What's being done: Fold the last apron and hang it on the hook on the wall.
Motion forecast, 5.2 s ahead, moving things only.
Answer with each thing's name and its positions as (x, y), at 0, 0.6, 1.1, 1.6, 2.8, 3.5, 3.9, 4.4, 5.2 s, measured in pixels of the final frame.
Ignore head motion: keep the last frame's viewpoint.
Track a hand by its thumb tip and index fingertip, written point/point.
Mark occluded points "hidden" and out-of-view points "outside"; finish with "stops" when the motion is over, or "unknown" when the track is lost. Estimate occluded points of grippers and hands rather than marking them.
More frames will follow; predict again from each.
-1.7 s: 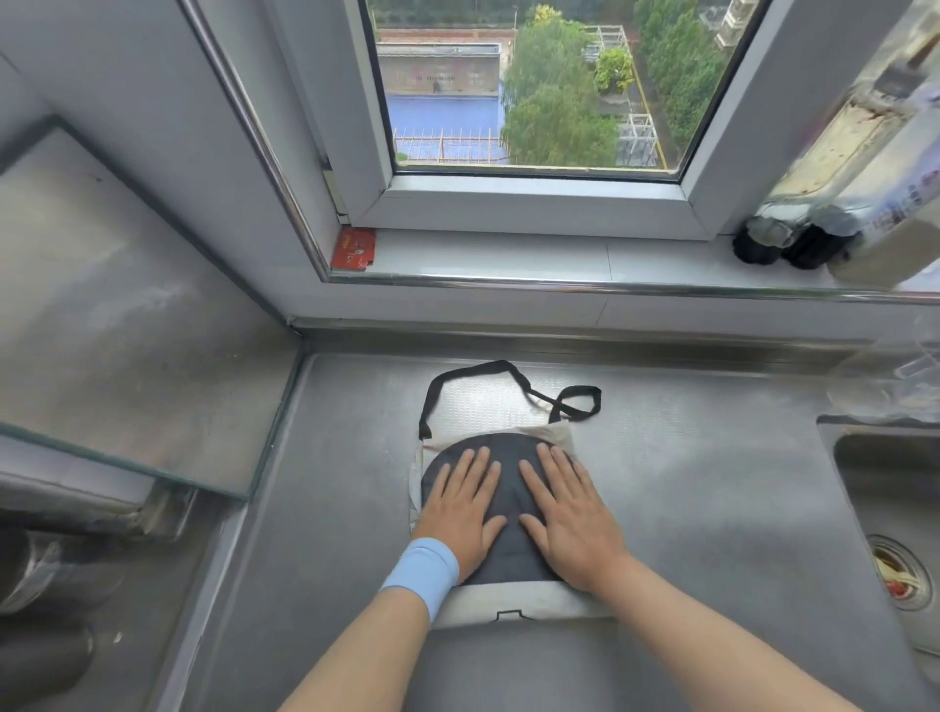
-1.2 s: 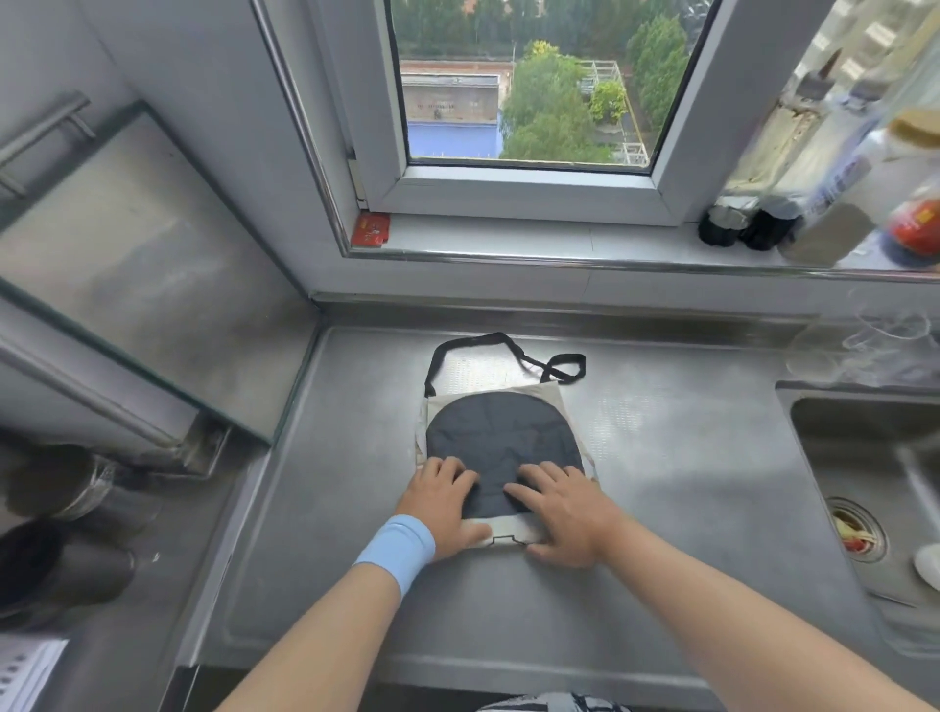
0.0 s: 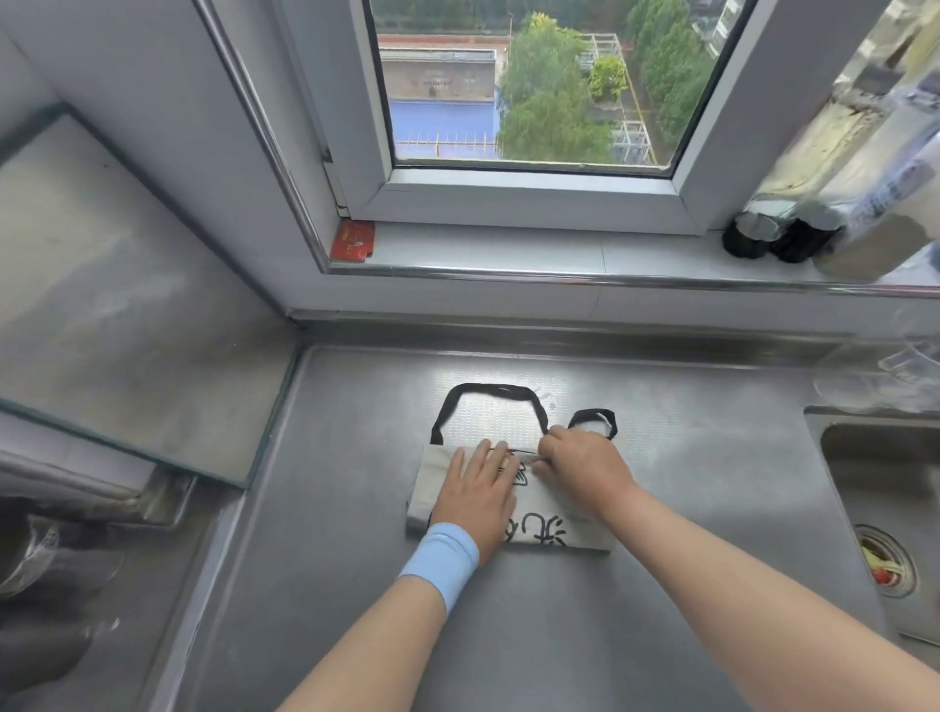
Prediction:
beige apron with black straps: (519, 498) (499, 487) (502, 490) (499, 476) (507, 471) (506, 451) (505, 452) (495, 443) (324, 450)
left hand: (507, 505)/(506, 480) (459, 480)/(455, 441) (475, 540)/(458, 507) (453, 477)/(454, 468) (474, 515)/(474, 476) (471, 446)/(488, 440) (478, 473)/(483, 429) (446, 443)/(458, 442) (348, 505)/(363, 468)
right hand: (535, 457)/(547, 453) (536, 484)/(530, 436) (525, 536)/(539, 517) (547, 497)/(573, 491) (543, 500)/(553, 493) (544, 442)/(527, 435) (529, 466)/(518, 422) (526, 432)/(522, 427) (405, 452)/(338, 354)

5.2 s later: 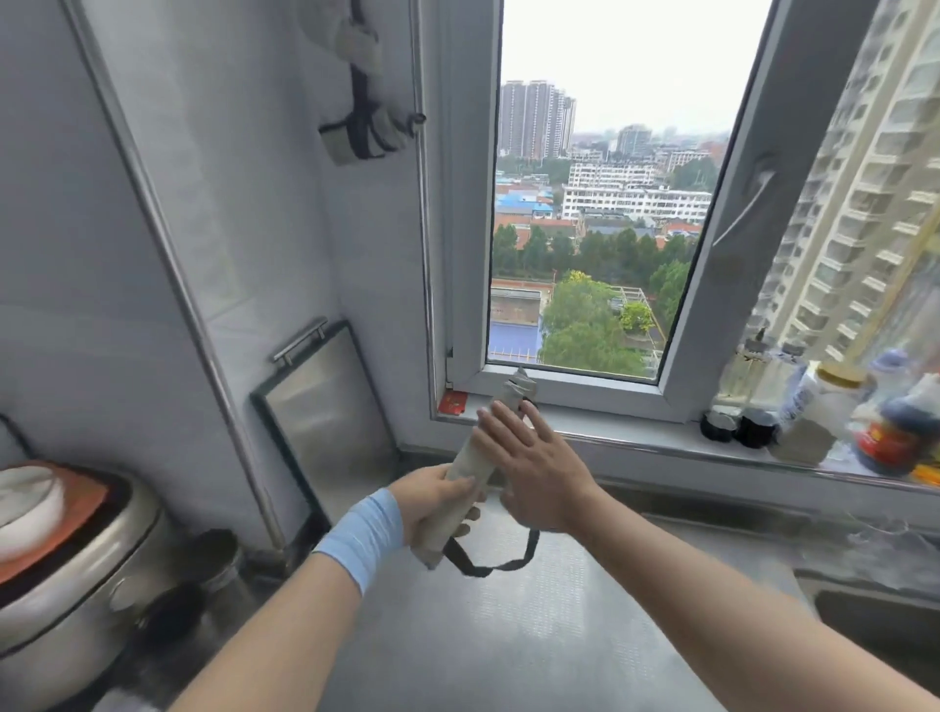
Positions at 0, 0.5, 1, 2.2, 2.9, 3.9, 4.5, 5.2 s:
beige apron with black straps: (470, 470) (426, 472) (437, 439) (409, 341) (457, 469) (489, 556) (496, 613) (502, 649)
left hand: (486, 485)/(484, 486) (460, 468)/(456, 442) (472, 429)/(469, 413) (431, 348)/(433, 353) (446, 493)/(454, 467) (474, 568)/(483, 558) (493, 607)/(500, 616) (495, 629)/(498, 628)
right hand: (504, 482)/(482, 428) (457, 418)/(449, 412) (464, 418)/(434, 416) (474, 375)/(460, 377) (492, 339)/(506, 343) (494, 530)/(498, 543) (502, 599)/(506, 610) (510, 624)/(503, 627)

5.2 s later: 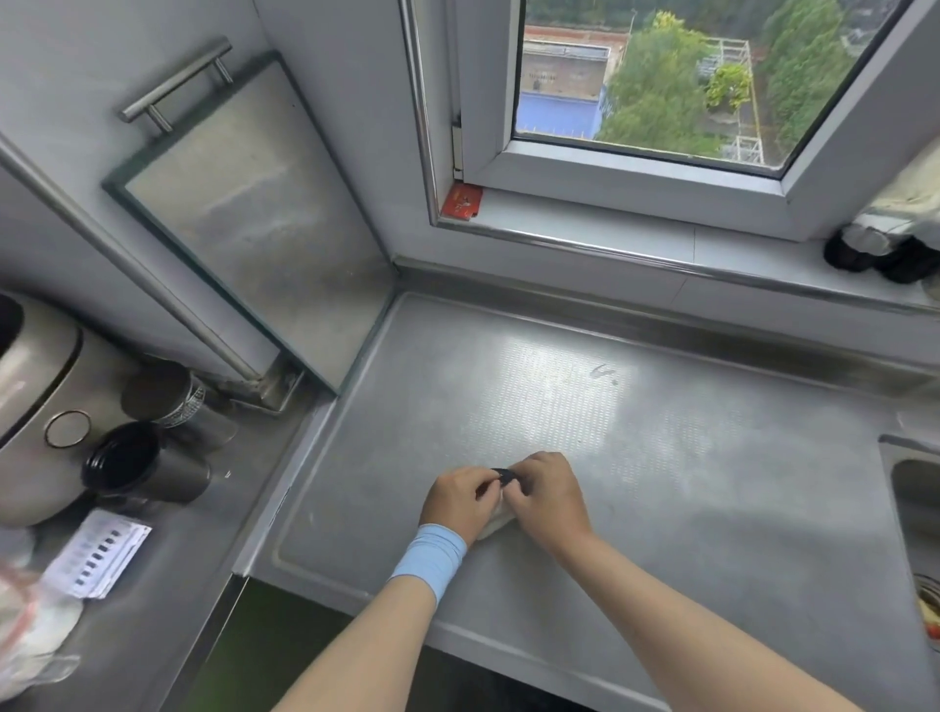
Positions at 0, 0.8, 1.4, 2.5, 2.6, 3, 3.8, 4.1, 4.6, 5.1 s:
beige apron with black straps: (501, 505) (491, 468) (489, 372) outside outside hidden hidden hidden hidden hidden
left hand: (495, 485)/(499, 483) (494, 456)/(487, 453) (487, 326)/(484, 327) outside outside unknown
right hand: (512, 482)/(504, 483) (507, 432)/(505, 437) (479, 301)/(483, 313) outside outside unknown

